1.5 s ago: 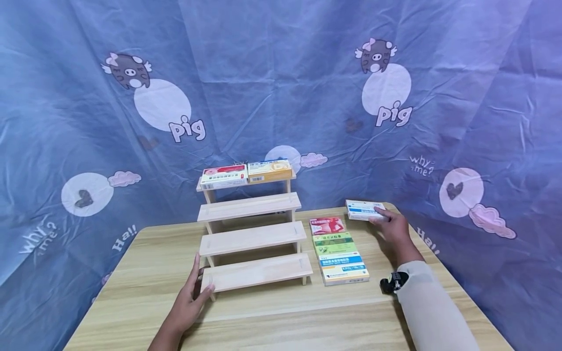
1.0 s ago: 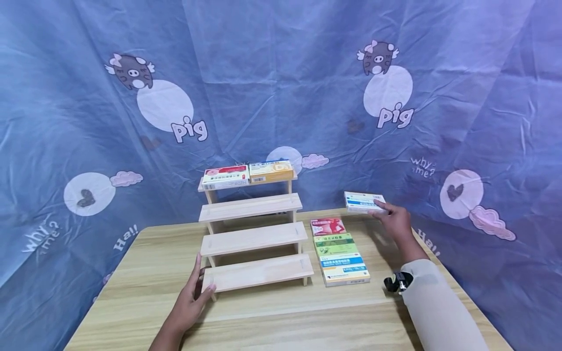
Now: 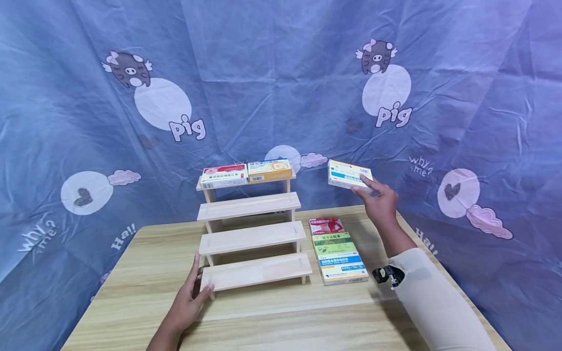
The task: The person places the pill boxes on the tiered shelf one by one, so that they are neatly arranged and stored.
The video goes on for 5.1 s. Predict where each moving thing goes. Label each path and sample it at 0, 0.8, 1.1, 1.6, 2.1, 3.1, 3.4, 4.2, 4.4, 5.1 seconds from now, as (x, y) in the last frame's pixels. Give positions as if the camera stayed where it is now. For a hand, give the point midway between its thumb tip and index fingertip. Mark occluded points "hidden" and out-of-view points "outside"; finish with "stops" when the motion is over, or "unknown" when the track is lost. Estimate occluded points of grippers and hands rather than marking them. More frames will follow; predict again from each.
white pill box with blue stripe: (350, 175) (326, 167) (317, 165) (296, 165) (270, 172) (234, 190) (225, 199) (222, 206) stops
right hand: (366, 181) (343, 174) (332, 172) (311, 173) (284, 181) (247, 199) (237, 206) (233, 211) stops

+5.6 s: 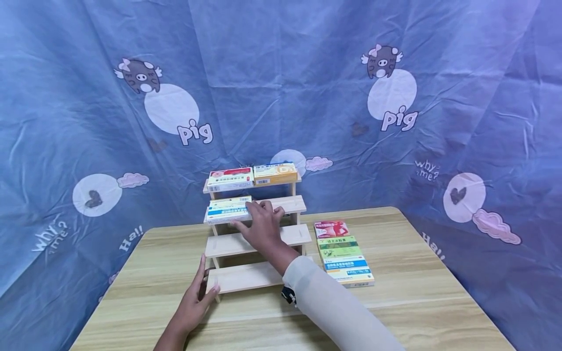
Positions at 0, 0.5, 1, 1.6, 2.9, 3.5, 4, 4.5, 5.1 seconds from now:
right hand: (241, 213) (241, 214) (247, 217) (262, 218) (310, 228) (328, 240) (340, 246) (352, 259) (362, 271)

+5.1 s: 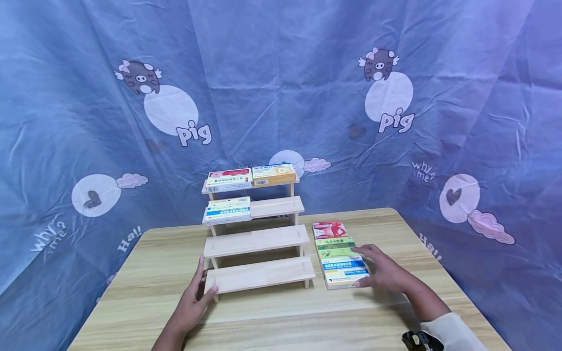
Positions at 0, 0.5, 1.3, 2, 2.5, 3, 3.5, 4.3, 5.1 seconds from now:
blue, white and yellow pill box: (345, 273) (345, 273) (346, 275) (347, 274) (347, 275) (346, 276) (347, 271) (348, 262) (345, 246)
right hand: (360, 270) (363, 276) (364, 278) (365, 282) (365, 282) (366, 281) (366, 276) (368, 268) (365, 253)

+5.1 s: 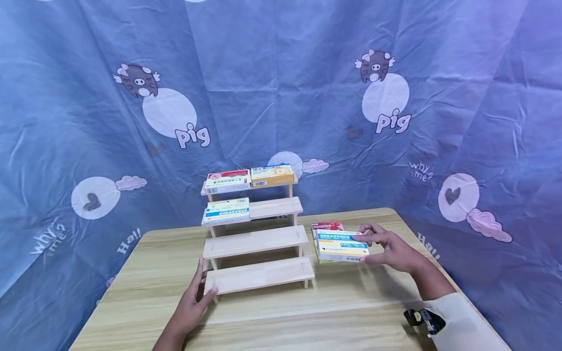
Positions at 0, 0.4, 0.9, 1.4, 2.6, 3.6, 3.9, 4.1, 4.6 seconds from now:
blue, white and yellow pill box: (342, 246) (336, 238) (329, 225) (318, 214) (292, 206) (278, 203) stops
right hand: (363, 253) (358, 244) (351, 231) (339, 219) (312, 211) (297, 208) stops

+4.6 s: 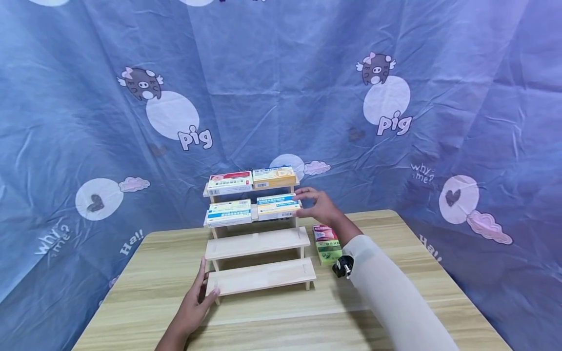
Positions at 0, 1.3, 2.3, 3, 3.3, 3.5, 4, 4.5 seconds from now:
right hand: (297, 207) (316, 208) (336, 221) (348, 232) (352, 236) (355, 237) (358, 243) (355, 249)

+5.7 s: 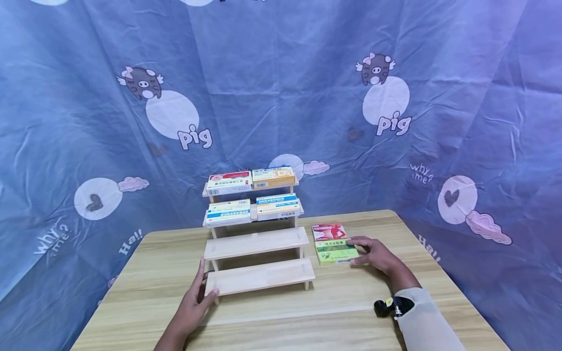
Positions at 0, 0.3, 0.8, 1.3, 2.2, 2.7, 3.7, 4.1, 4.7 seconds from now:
green pill box: (336, 252) (337, 251) (336, 253) (336, 253) (337, 249) (337, 247) (340, 234) (341, 226) (338, 215)
right hand: (355, 255) (356, 256) (355, 258) (355, 257) (356, 253) (357, 251) (362, 240) (363, 233) (360, 223)

